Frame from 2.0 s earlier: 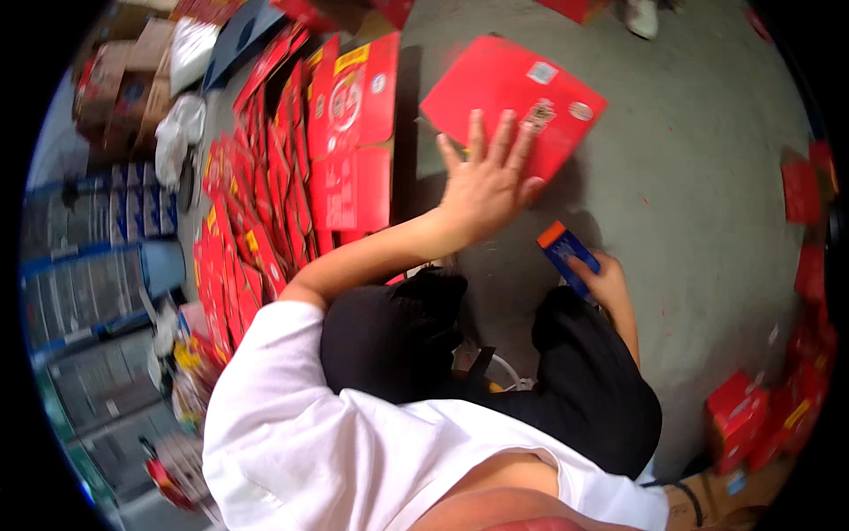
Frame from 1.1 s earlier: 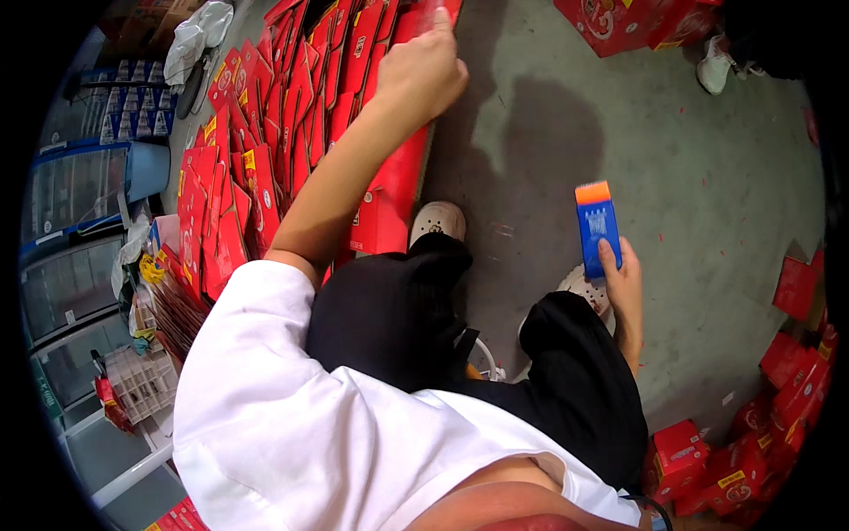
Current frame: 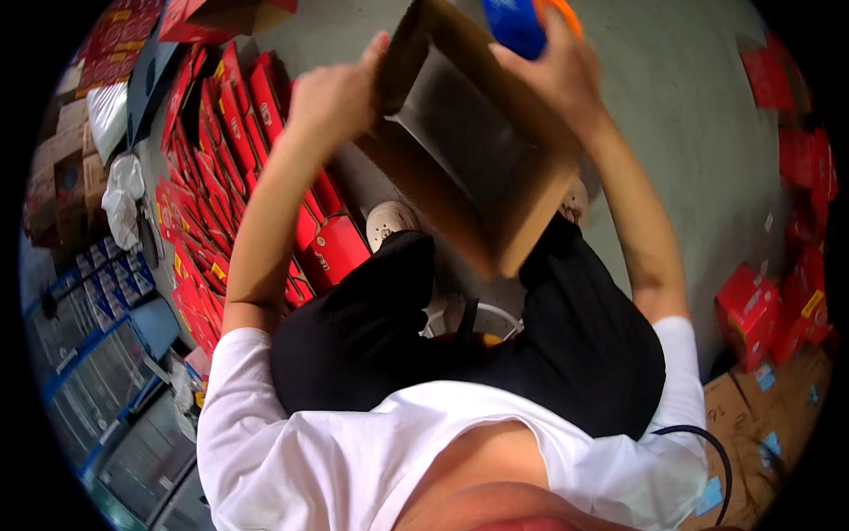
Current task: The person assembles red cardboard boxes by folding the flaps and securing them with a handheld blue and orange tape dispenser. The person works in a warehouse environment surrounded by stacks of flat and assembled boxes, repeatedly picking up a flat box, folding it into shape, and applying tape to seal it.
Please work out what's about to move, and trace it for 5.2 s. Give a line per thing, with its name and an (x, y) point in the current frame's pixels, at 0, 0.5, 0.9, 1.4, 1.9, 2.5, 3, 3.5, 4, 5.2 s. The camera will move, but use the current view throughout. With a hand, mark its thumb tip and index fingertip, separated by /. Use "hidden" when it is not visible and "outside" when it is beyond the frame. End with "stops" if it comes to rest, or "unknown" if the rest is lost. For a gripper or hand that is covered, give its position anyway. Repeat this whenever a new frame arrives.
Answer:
blue and orange tape dispenser: (520, 19) (534, 156) (607, 67) (494, 146) (421, 106) (432, 111) (586, 224) (568, 210) (530, 154) (525, 170)
red cardboard box: (467, 139) (471, 148) (483, 148) (482, 141) (475, 133) (476, 144) (469, 142) (436, 126) (354, 83) outside
left hand: (361, 92)/(372, 46) (377, 186)/(392, 136) (440, 116)/(390, 58) (436, 97)/(407, 75) (378, 78)/(375, 79) (388, 76)/(395, 93) (402, 81)/(384, 77) (413, 92)/(377, 68) (248, 80)/(249, 69) (288, 153)/(274, 145)
right hand: (498, 50)/(533, 16) (558, 206)/(561, 177) (627, 83)/(611, 82) (508, 165)/(510, 165) (427, 117)/(448, 123) (437, 126)/(460, 129) (588, 238)/(593, 235) (567, 218)/(581, 223) (542, 184)/(560, 174) (532, 173)/(537, 180)

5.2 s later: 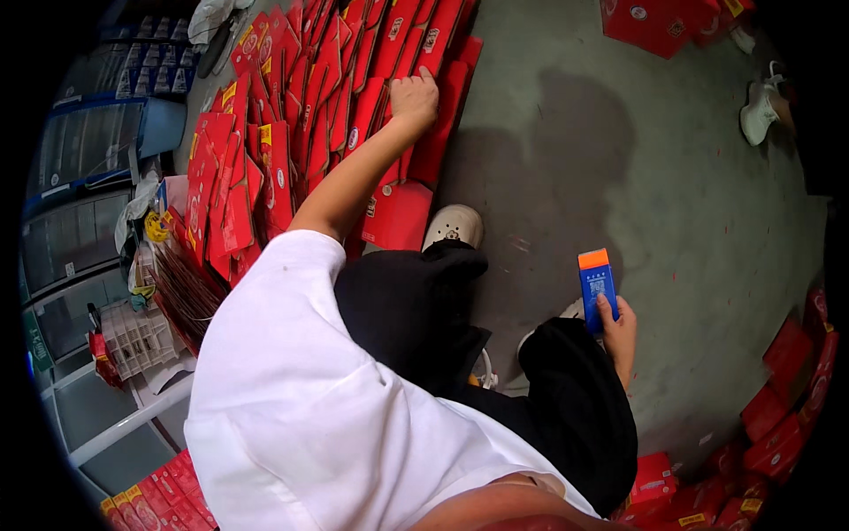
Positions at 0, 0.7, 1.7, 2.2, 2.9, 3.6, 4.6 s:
blue and orange tape dispenser: (597, 287) (603, 221) (678, 274) (728, 198) (725, 240) (625, 224) (597, 165)
red cardboard box: (424, 93) (583, 194) (629, 221) (616, 220) (609, 203) (608, 218) (600, 210)
left hand: (426, 98)/(421, 80) (593, 156)/(582, 95) (617, 94)/(638, 38) (557, 158)/(573, 114) (576, 183)/(604, 100) (592, 147)/(578, 98) (532, 85)/(529, 90)
right hand: (601, 295)/(596, 299) (552, 272)/(606, 245) (642, 294)/(665, 287) (708, 222)/(733, 211) (734, 266)/(719, 258) (632, 242)/(626, 247) (605, 168)/(605, 185)

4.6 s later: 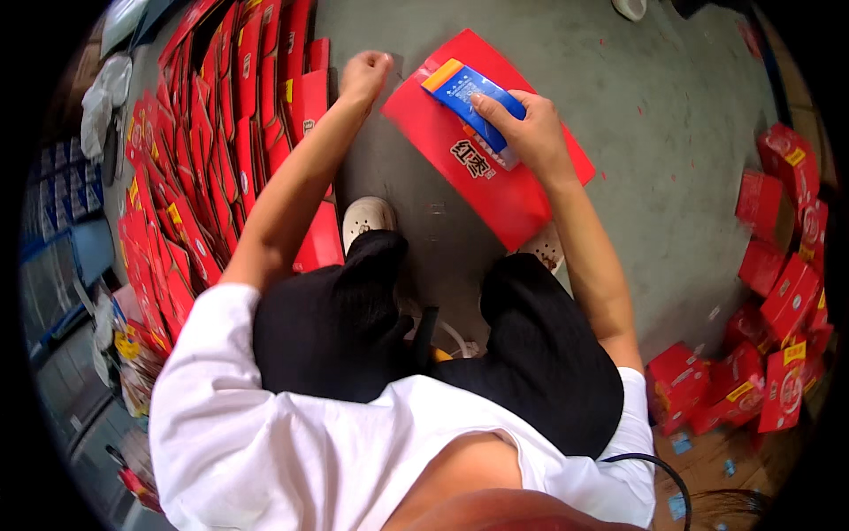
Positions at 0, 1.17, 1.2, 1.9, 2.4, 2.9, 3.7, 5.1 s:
blue and orange tape dispenser: (471, 98) (568, 244) (568, 243) (551, 217) (548, 217) (551, 196) (616, 149) (556, 109)
red cardboard box: (488, 139) (485, 123) (481, 118) (454, 43) (452, 27) (452, 27) (452, 27) hidden
red cardboard box: hidden hidden hidden (320, 147) (318, 152) (325, 164) (525, 133) (491, 128)
left hand: (395, 53)/(396, 59) (421, 52)/(419, 71) (418, 52)/(418, 71) (401, 18)/(412, 23) (332, 162)/(310, 130) (278, 14)/outside (385, 13)/outside (457, 77)/(408, 33)
right hand: (476, 97)/(490, 115) (569, 251)/(577, 257) (568, 253)/(577, 259) (558, 230)/(561, 236) (557, 224)/(557, 233) (554, 217)/(553, 215) (579, 183)/(618, 180) (569, 120)/(558, 121)

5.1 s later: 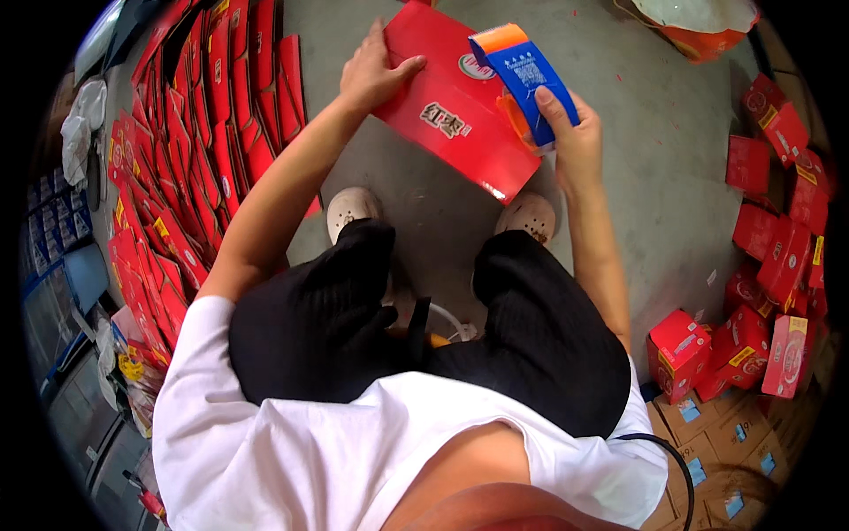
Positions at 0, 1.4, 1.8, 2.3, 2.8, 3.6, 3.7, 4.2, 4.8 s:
blue and orange tape dispenser: (524, 80) (420, 68) (430, 64) (585, 193) (540, 185) (524, 169) (518, 167) (512, 178) (476, 122)
red cardboard box: (458, 104) (424, 91) (470, 104) (473, 108) (477, 101) outside outside hidden hidden
red cardboard box: hidden hidden hidden hidden hidden (192, 89) (192, 89) (235, 102) (342, 35)
left hand: (423, 61)/(371, 23) (368, 42)/(369, 45) (384, 42)/(389, 44) (379, 36)/(383, 46) (402, 44)/(373, 45) outside outside (255, 92)/(252, 88) (401, 133)/(370, 129)
right hand: (538, 89)/(528, 92) (429, 68)/(441, 83) (429, 68)/(448, 86) (598, 207)/(592, 208) (534, 190)/(546, 201) (530, 175)/(533, 190) (529, 173)/(532, 188) (521, 183)/(529, 193) (468, 166)/(490, 135)

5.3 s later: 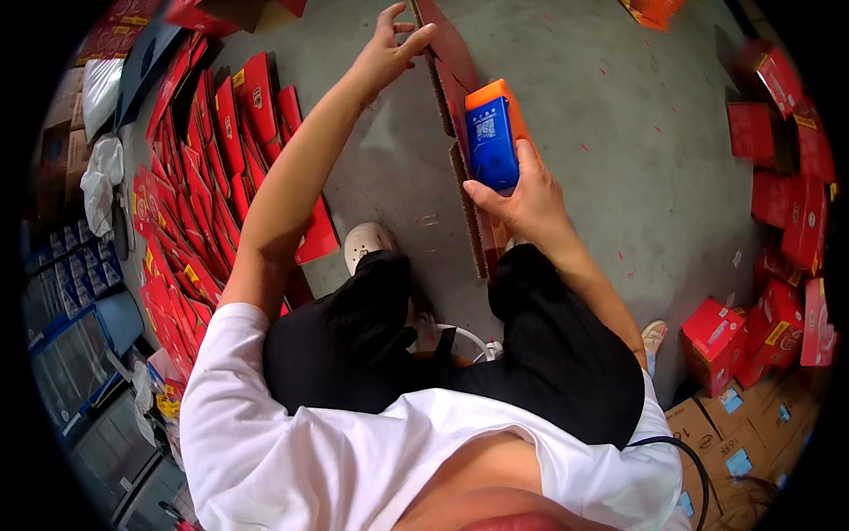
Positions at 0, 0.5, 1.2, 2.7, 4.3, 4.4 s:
blue and orange tape dispenser: (494, 133) (574, 95) (518, 19) (512, 92) (611, 191) (612, 197)
red cardboard box: (459, 139) (503, 118) (539, 117) (459, 100) (487, 110) (489, 114)
left hand: (427, 27)/(405, 11) (382, 38)/outside (348, 94)/(341, 97) (440, 59)/(411, 29) (397, 49)/(405, 65) (396, 48)/(404, 64)
right hand: (469, 185)/(509, 161) (547, 136)/(581, 125) (506, 19)/outside (530, 96)/(525, 102) (623, 198)/(616, 205) (621, 203)/(616, 208)

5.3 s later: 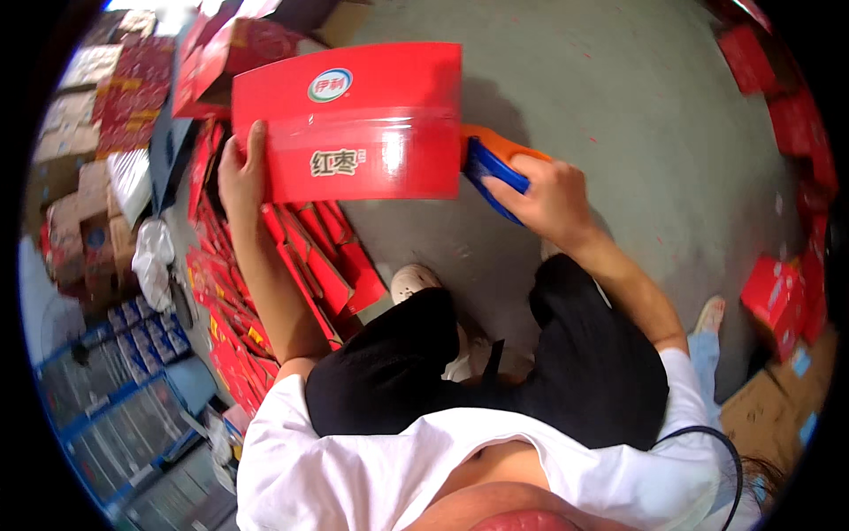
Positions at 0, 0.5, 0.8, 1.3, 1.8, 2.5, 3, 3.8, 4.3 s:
blue and orange tape dispenser: (499, 170) (491, 185) (507, 194) (508, 197) (513, 202) (502, 218) (454, 181) (501, 173) (528, 77)
red cardboard box: (350, 125) (295, 153) (302, 98) (322, 94) stops
red cardboard box: hidden hidden (285, 253) (299, 258) (302, 253) (301, 250) (286, 237) (437, 162) (439, 186)
left hand: (256, 129)/(261, 134) (266, 170)/(290, 162) (281, 100)/(284, 95) (318, 249)/(291, 241) (341, 278)/(325, 278) (345, 283)/(331, 282) (343, 234)/(345, 254) (380, 80)/(342, 55) (344, 141)/(342, 97)
right hand: (491, 179)/(520, 180) (503, 193)/(515, 190) (517, 193)/(530, 205) (516, 198)/(530, 201) (519, 205)/(533, 205) (508, 219)/(518, 220) (459, 205)/(479, 188) (498, 221)/(509, 180) (516, 128)/(537, 95)

